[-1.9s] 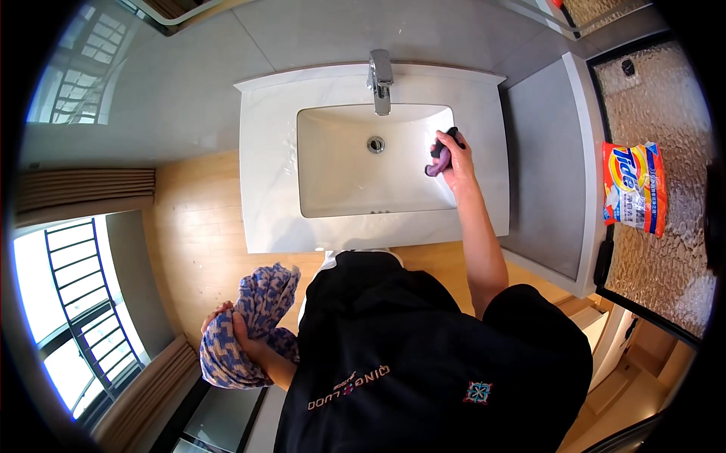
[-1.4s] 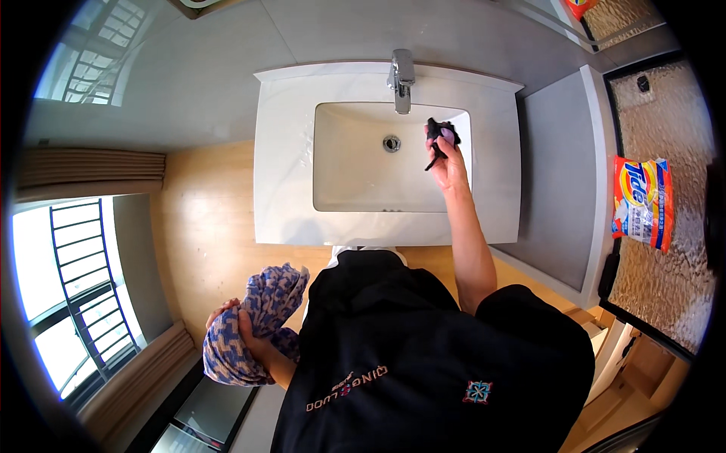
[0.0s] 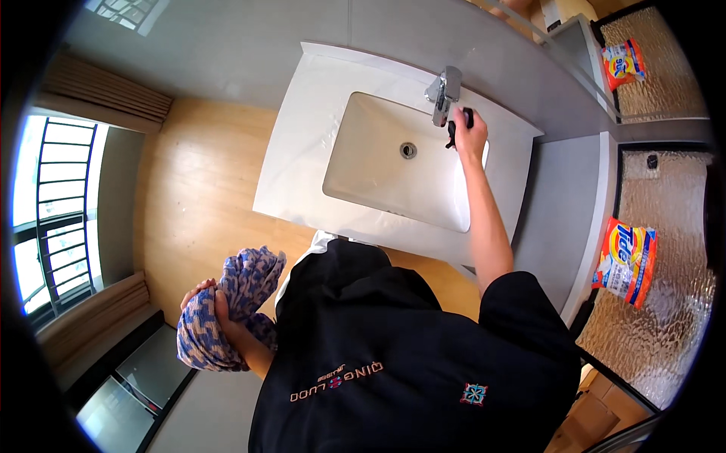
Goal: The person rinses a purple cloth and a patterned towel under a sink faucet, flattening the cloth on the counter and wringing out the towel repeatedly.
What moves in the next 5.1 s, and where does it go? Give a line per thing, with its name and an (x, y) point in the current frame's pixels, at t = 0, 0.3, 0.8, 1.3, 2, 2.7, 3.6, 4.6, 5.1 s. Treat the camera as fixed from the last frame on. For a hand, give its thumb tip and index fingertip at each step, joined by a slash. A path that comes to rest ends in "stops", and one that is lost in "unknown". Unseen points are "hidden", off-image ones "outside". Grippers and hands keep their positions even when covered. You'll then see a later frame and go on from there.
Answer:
purple cloth with black trim: (459, 125) (457, 113) (445, 155) (461, 147) (463, 151) (461, 152) (480, 151) (480, 128) (452, 205)
blue and pink patterned towel: (226, 314) (224, 310) (226, 310) (230, 310) (233, 309) (231, 305) (231, 302) (223, 296) (222, 290)
chrome faucet lever: (451, 83) (451, 81) (464, 89) (464, 89) (464, 89) (464, 89) (464, 89) (477, 94) (466, 81)
left hand: (216, 294)/(198, 289) (216, 291)/(200, 283) (218, 291)/(205, 281) (215, 291)/(204, 284) (216, 293)/(205, 285) (216, 290)/(205, 280) (215, 282)/(206, 272) (214, 279)/(201, 270) (211, 276)/(199, 266)
right hand: (455, 110)/(457, 114) (456, 85)/(451, 97) (454, 137)/(444, 139) (477, 133)/(462, 125) (480, 139)/(454, 128) (475, 139)/(463, 131) (494, 123)/(488, 135) (470, 112)/(477, 111) (440, 188)/(449, 171)

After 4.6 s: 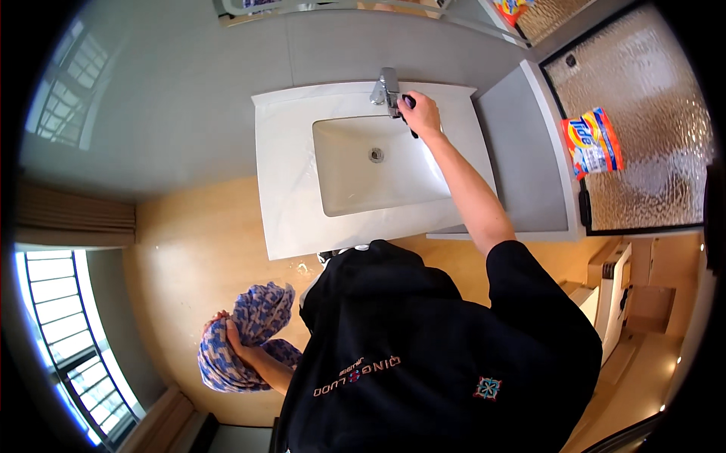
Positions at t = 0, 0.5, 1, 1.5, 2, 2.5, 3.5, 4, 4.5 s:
purple cloth with black trim: (408, 109) (420, 188) (381, 183) (359, 190) (357, 195) (357, 194) (475, 221) (474, 187) (474, 187)
blue and pink patterned towel: (242, 337) (239, 330) (251, 332) (248, 337) (248, 317) (265, 263) (361, 158) (359, 140) (347, 124)
chrome faucet lever: (389, 80) (368, 81) stops
left hand: (229, 322)/(216, 318) (225, 318)/(212, 311) (221, 328)/(210, 319) (226, 326)/(209, 321) (232, 311)/(208, 309) (266, 265)/(224, 250) (398, 172)/(391, 148) (407, 159)/(388, 114) (289, 193)/(332, 202)
right hand: (400, 104)/(406, 102) (408, 183)/(410, 167) (371, 180)/(383, 159) (350, 187)/(371, 166) (348, 191)/(362, 166) (350, 196)/(360, 169) (473, 210)/(474, 208) (387, 194)/(400, 123) (363, 130)/(358, 90)

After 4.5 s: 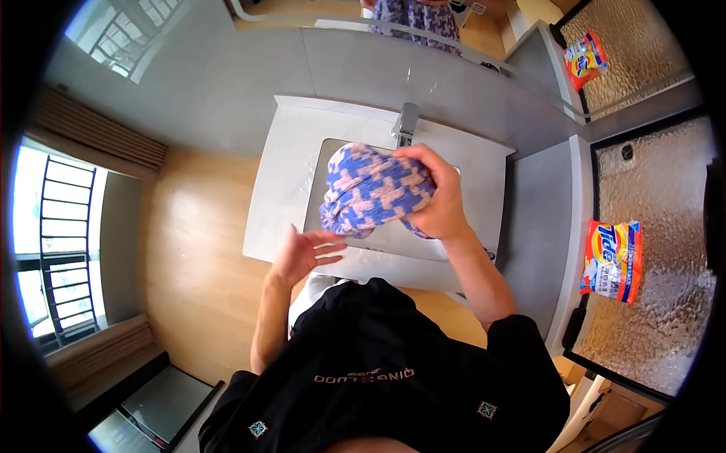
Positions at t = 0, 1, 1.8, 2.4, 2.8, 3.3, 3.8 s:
purple cloth with black trim: (490, 255) (490, 255) (490, 255) (490, 255) (475, 252) (438, 279) (390, 318)
blue and pink patterned towel: (375, 190) (393, 212) (384, 196) stops
left hand: (301, 227)/(342, 240) (349, 207)/(347, 185) (344, 212)/(340, 203) (276, 254)/(279, 251) (263, 258)/(265, 254) (311, 246)/(316, 240) (390, 291)/(399, 278)
right hand: (390, 204)/(398, 159) (433, 241)/(444, 220) (425, 191)/(423, 187) (426, 156)/(417, 157) (466, 250)/(496, 236) (450, 270)/(455, 267) (410, 296)/(403, 288)

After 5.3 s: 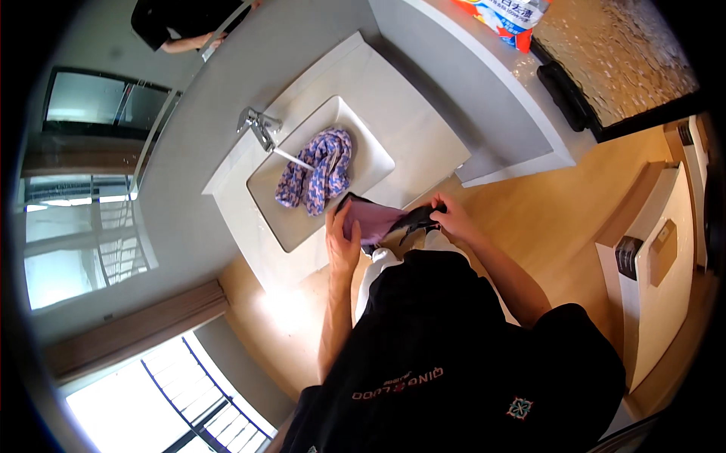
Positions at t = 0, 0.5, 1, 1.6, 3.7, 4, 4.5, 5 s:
purple cloth with black trim: (380, 221) (405, 176) (393, 181) (312, 241) (221, 192) (230, 212) (272, 264) (339, 235)
left hand: (355, 223)/(350, 203) (374, 173)/(378, 139) (382, 185)/(382, 163) (328, 236)/(315, 228) (249, 191)/(231, 191) (257, 219)/(241, 211) (307, 259)/(281, 251) (377, 247)/(351, 226)
right hand: (430, 218)/(433, 210) (446, 215)/(440, 209) (401, 207)/(387, 190) (355, 250)/(338, 242) (242, 198)/(237, 180) (251, 226)/(245, 208) (312, 275)/(300, 251) (381, 238)/(394, 212)

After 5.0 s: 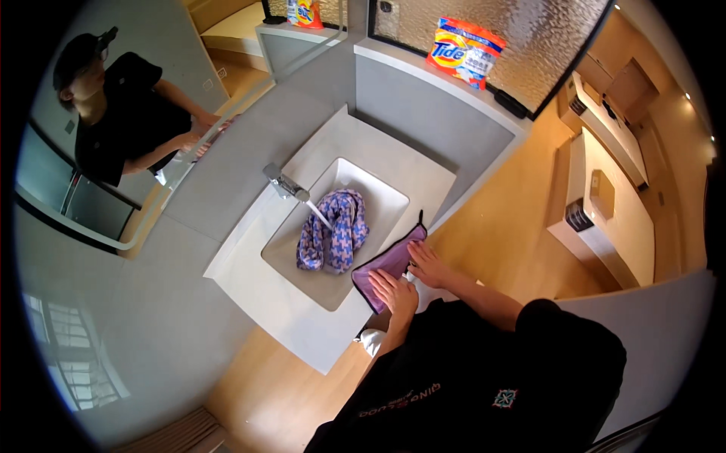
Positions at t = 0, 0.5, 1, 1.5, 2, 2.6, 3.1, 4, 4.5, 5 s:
purple cloth with black trim: (387, 267) (424, 194) (377, 165) (343, 151) (319, 172) (409, 182) (395, 249) (251, 274) (269, 231) (277, 229)
left hand: (408, 282)/(378, 271) (435, 219)/(416, 203) (393, 177)/(373, 168) (348, 162)/(327, 155) (325, 181)/(304, 175) (419, 196)/(403, 179) (411, 279)/(390, 264) (265, 274)/(243, 277) (284, 231)/(262, 229) (289, 231)/(265, 225)
right hand: (409, 271)/(411, 246) (424, 201)/(425, 178) (380, 164)/(378, 144) (350, 155)/(340, 142) (327, 177)/(315, 170) (423, 195)/(411, 181) (427, 266)/(403, 260) (267, 270)/(248, 266) (287, 223)/(269, 219) (290, 223)/(292, 203)

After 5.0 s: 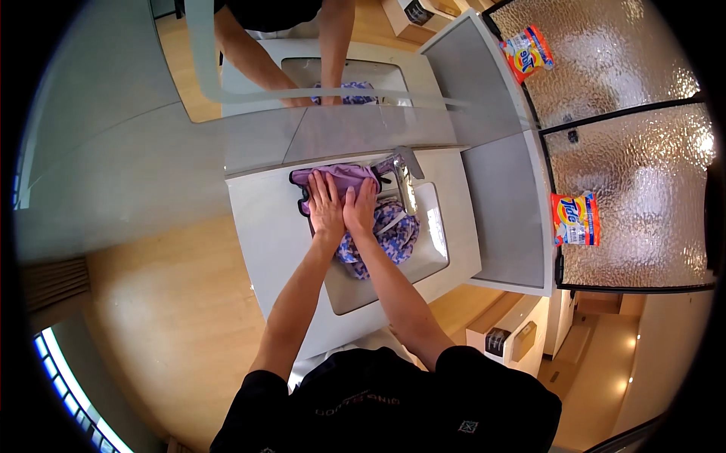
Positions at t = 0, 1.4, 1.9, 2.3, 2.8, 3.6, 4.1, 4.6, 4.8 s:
purple cloth with black trim: (337, 190) (270, 200) stops
blue and pink patterned towel: (382, 238) (382, 238) (371, 233) (389, 236) (395, 231) (422, 250) (448, 260) (388, 237) (384, 235)
left hand: (342, 199)/(326, 174) (274, 272)/(276, 259) (352, 254)/(328, 225) (374, 242)/(361, 228) (390, 220)/(367, 211) (457, 271)/(444, 247) (490, 316)/(469, 280) (383, 254)/(368, 254) (381, 251)/(366, 245)
right hand: (351, 194)/(368, 178) (347, 271)/(358, 252) (359, 251)/(356, 218) (360, 251)/(366, 215) (370, 238)/(374, 210) (383, 247)/(397, 214) (417, 252)/(401, 226) (364, 241)/(367, 212) (359, 244)/(358, 210)

